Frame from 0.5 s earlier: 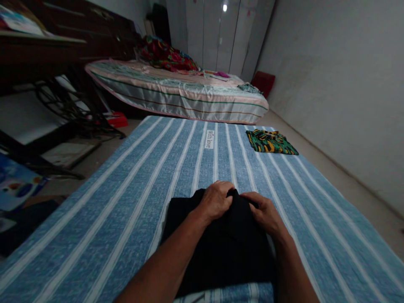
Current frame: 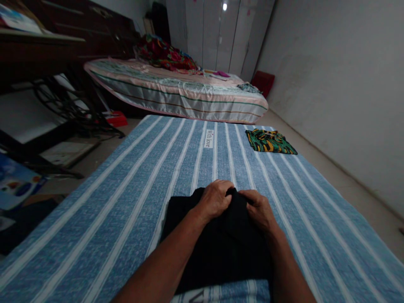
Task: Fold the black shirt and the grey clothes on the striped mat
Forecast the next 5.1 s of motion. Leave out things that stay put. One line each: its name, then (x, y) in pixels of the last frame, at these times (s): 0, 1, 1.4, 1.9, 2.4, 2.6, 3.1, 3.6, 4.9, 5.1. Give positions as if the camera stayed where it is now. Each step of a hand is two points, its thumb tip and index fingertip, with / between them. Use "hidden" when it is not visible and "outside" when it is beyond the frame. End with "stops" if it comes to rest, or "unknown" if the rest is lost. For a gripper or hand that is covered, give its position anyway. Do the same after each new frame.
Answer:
right hand: (240, 200)/(235, 195) (239, 200)/(234, 195) (239, 201)/(233, 199) (240, 202)/(233, 199) (239, 202)/(231, 201) (238, 203)/(231, 202) (240, 201)/(231, 201) (245, 203)/(240, 198) (241, 197)/(241, 201) (239, 197)/(241, 196)

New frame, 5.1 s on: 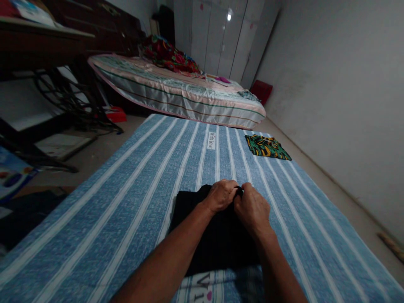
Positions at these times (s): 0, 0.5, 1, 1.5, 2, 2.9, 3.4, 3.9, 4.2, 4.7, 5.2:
left hand: (236, 190)/(238, 194) (236, 191)/(237, 193) (235, 189)/(231, 191) (234, 189)/(230, 189) (234, 187)/(229, 187) (232, 186)/(232, 185) (242, 201)/(240, 200) (235, 209)/(241, 195) (234, 208)/(240, 198) stops
right hand: (241, 194)/(242, 194) (241, 192)/(241, 195) (241, 191)/(242, 194) (241, 191)/(241, 194) (240, 190)/(240, 194) (237, 228)/(234, 219) (237, 237)/(230, 225) (254, 201)/(253, 208) (251, 203)/(251, 206) (255, 206)/(253, 206) (258, 203)/(256, 202)

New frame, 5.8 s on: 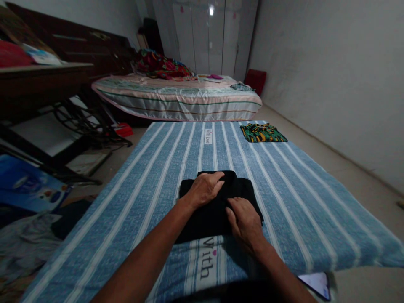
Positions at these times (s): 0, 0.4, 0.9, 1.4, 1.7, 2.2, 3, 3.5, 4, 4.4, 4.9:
left hand: (223, 183)/(225, 178) (220, 181)/(221, 181) (181, 196)/(180, 193) (190, 201)/(188, 205) (193, 199)/(190, 204) (191, 200)/(190, 200) (192, 196)/(189, 188) (189, 190)/(185, 200) (187, 189)/(186, 188) (188, 193)/(183, 194) (194, 196)/(190, 200)
right hand: (230, 210)/(227, 202) (226, 208)/(226, 201) (253, 202)/(251, 196) (255, 197)/(255, 200) (249, 198)/(253, 206) (234, 185)/(235, 185) (202, 178)/(208, 183) (202, 177)/(208, 184) (204, 177)/(206, 172) (256, 191)/(257, 195) (246, 199)/(251, 206)

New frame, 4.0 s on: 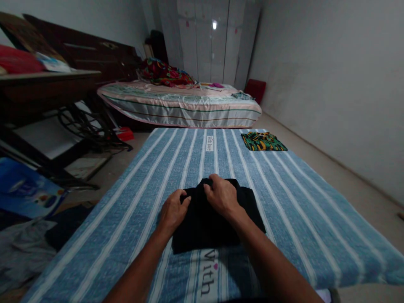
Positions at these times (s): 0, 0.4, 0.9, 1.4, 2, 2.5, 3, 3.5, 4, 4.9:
black collared shirt: (218, 216) (218, 217) (218, 216) (219, 217) (224, 198) (258, 141) (265, 128) (261, 139) (260, 138) (256, 145)
left hand: (189, 197)/(188, 196) (190, 202)/(184, 203) (196, 205)/(192, 209) (195, 202)/(193, 204) unknown
right hand: (207, 186)/(208, 180) (258, 201)/(258, 205) (248, 209)/(252, 217) (247, 209)/(246, 211) (247, 197)/(244, 193) (276, 139)/(272, 135) unknown

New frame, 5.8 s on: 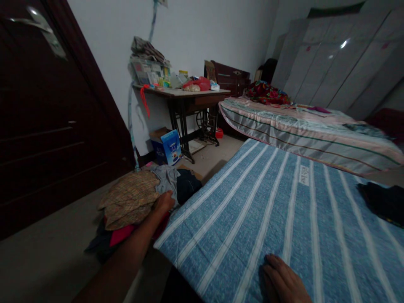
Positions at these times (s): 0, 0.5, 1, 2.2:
grey garment with daisy print: (166, 181) (167, 180) hidden (269, 211)
right hand: (267, 280)/(263, 271) (267, 276)/(263, 269) (268, 277)/(262, 268) (300, 247)/(306, 233)

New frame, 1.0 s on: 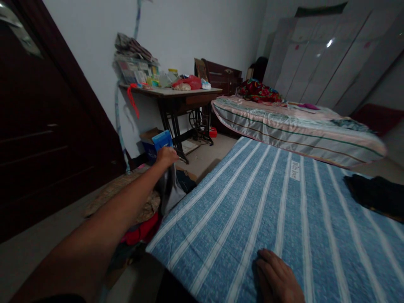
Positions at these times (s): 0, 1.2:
right hand: (261, 273)/(256, 264) (290, 241)/(296, 227)

